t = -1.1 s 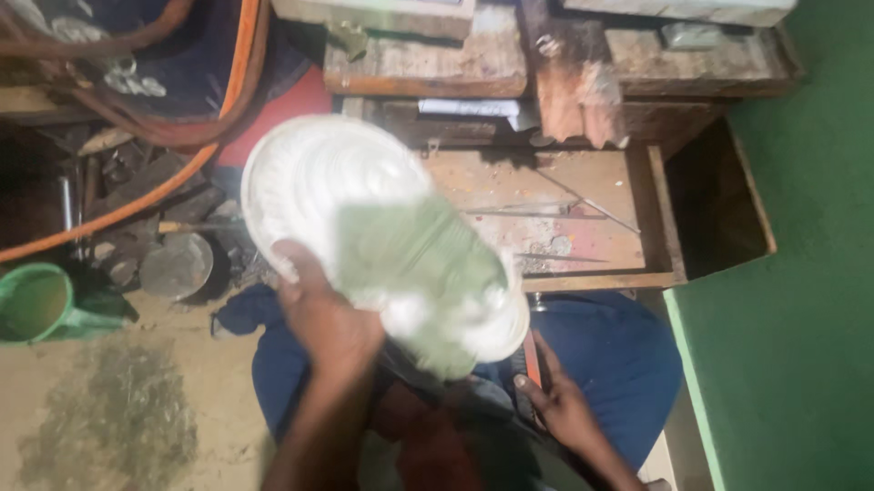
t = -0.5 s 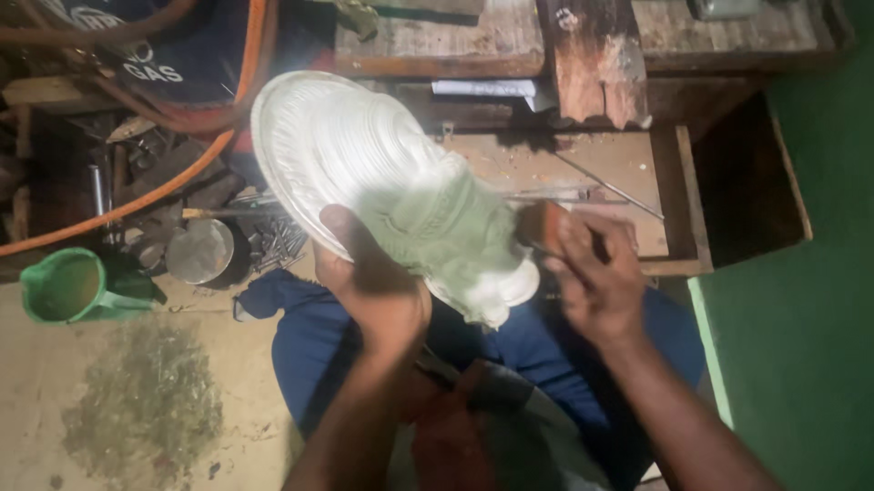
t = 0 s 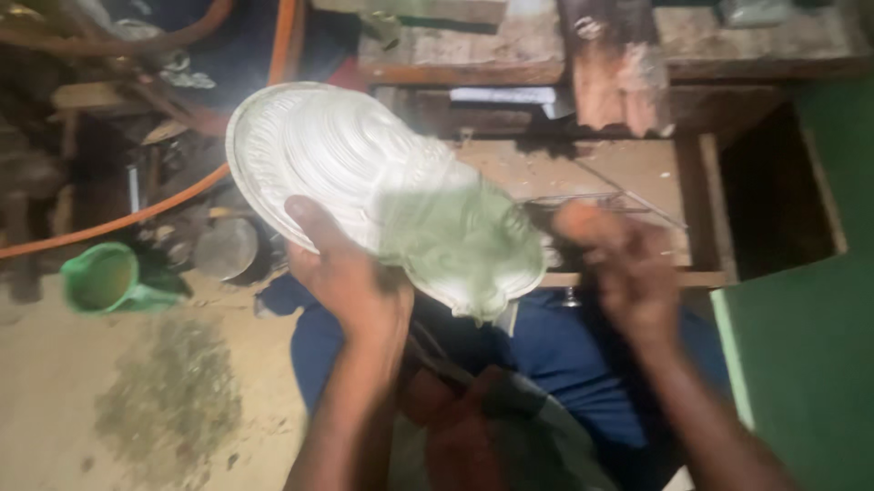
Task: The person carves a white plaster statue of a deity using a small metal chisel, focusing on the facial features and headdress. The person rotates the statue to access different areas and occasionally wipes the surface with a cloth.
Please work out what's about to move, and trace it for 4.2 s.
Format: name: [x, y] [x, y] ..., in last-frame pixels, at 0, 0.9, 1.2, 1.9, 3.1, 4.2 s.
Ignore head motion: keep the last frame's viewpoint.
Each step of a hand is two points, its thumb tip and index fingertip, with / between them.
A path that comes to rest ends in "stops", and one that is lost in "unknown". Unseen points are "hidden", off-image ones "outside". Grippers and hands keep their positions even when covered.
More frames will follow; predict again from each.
silvery white deity head statue: [386, 199] [232, 166] [193, 121] [277, 122] [298, 162] [327, 134]
orange wooden brush with black bristles: [582, 232] [598, 175] [590, 190] [572, 154] [522, 181] [544, 202]
left hand: [295, 207]/[316, 178] [1, 196]/[80, 124] outside/[27, 92] [33, 153]/[120, 66] [120, 137]/[179, 83] [138, 111]/[202, 54]
right hand: [591, 247]/[595, 225] [610, 214]/[605, 179] [595, 224]/[594, 198] [566, 198]/[595, 148] [480, 220]/[486, 160] [511, 247]/[520, 181]

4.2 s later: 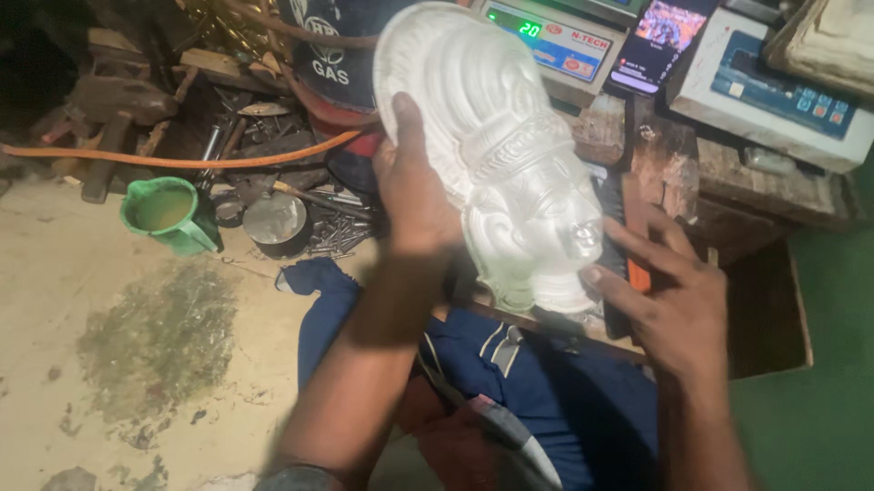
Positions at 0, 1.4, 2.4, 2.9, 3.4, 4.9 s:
silvery white deity head statue: [494, 158] [501, 176] [509, 186] [505, 174] [491, 172] [509, 169]
orange wooden brush with black bristles: [627, 254] [616, 253] [672, 243] [603, 278] [674, 307] [627, 318]
left hand: [401, 104]/[435, 87] [432, 126]/[461, 125] [417, 138]/[471, 124] [406, 143]/[456, 112] [368, 138]/[424, 100] [413, 130]/[476, 110]
right hand: [591, 281]/[610, 235] [628, 260]/[614, 245] [654, 272]/[659, 248] [623, 291]/[631, 277] [680, 347]/[682, 309] [640, 314]/[628, 294]

